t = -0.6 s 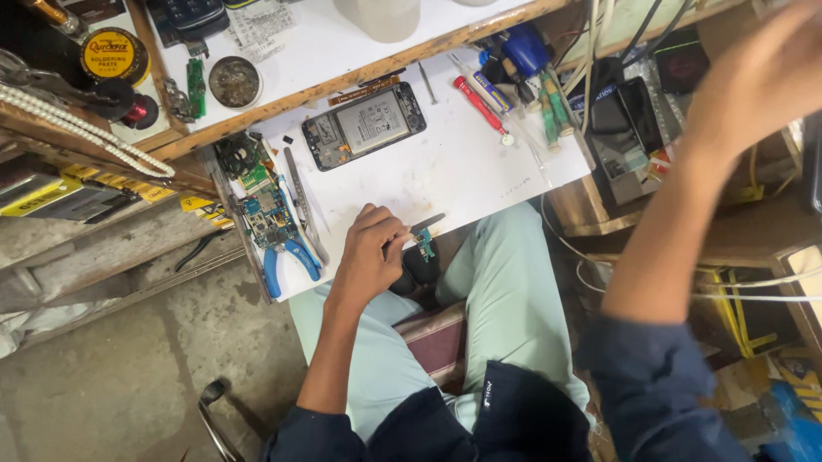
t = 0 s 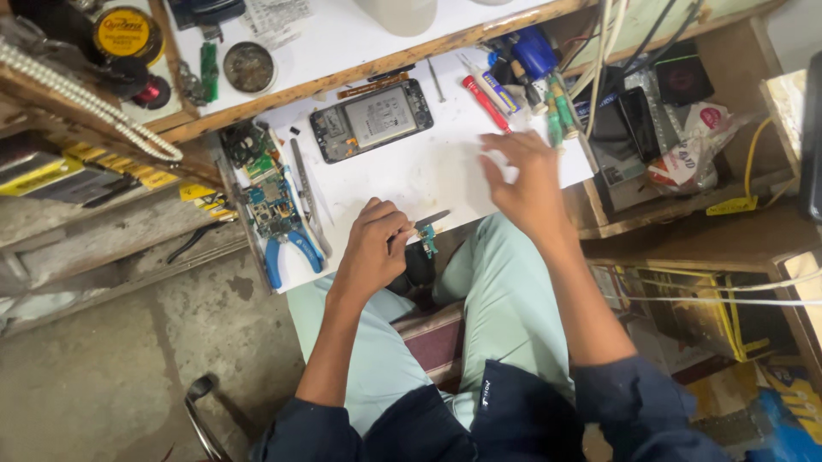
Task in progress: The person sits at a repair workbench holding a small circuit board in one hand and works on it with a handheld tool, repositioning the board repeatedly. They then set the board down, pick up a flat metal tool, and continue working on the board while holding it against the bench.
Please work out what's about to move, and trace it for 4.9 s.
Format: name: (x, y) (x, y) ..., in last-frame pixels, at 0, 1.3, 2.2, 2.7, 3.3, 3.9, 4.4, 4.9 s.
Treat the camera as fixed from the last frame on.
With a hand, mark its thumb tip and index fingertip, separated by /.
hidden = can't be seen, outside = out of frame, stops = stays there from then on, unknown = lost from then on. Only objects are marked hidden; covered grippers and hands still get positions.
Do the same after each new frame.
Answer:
silver metal tweezers: (306, 190) hidden (413, 297) (412, 297) (414, 297) (420, 297) (425, 295) (428, 295)
right hand: (483, 160)/(481, 140) (426, 231)/(432, 212) (416, 298)/(411, 294) (416, 293)/(411, 292) (416, 290)/(414, 291) (419, 291)/(419, 293) (424, 290)/(423, 290) (431, 289)/(426, 286)

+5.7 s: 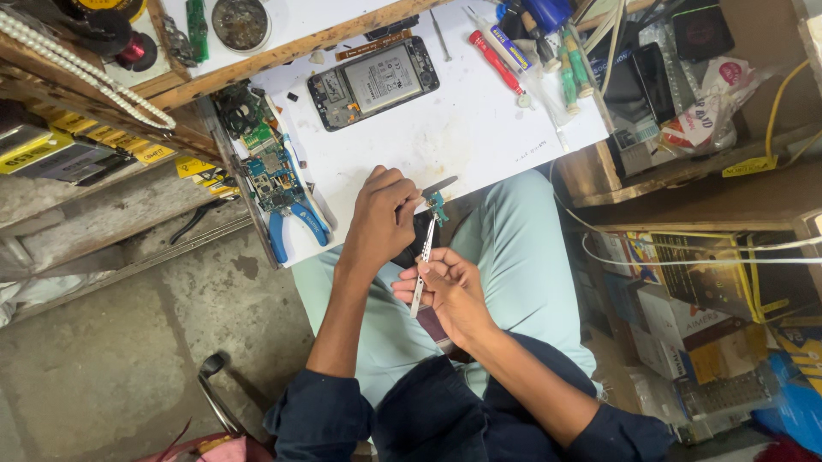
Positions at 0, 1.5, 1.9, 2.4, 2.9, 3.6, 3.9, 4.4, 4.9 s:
silver metal tweezers: (423, 268) (423, 268) (429, 266) (435, 261) (421, 276) (443, 266) (459, 241) (459, 238) (473, 239)
right hand: (423, 262)/(417, 263) (421, 254)/(417, 261) (424, 253)/(416, 259) (428, 251)/(421, 251) (415, 266)/(409, 274) (439, 253)/(433, 260) (446, 232)/(443, 234) (445, 228)/(442, 228) (460, 227)/(457, 229)

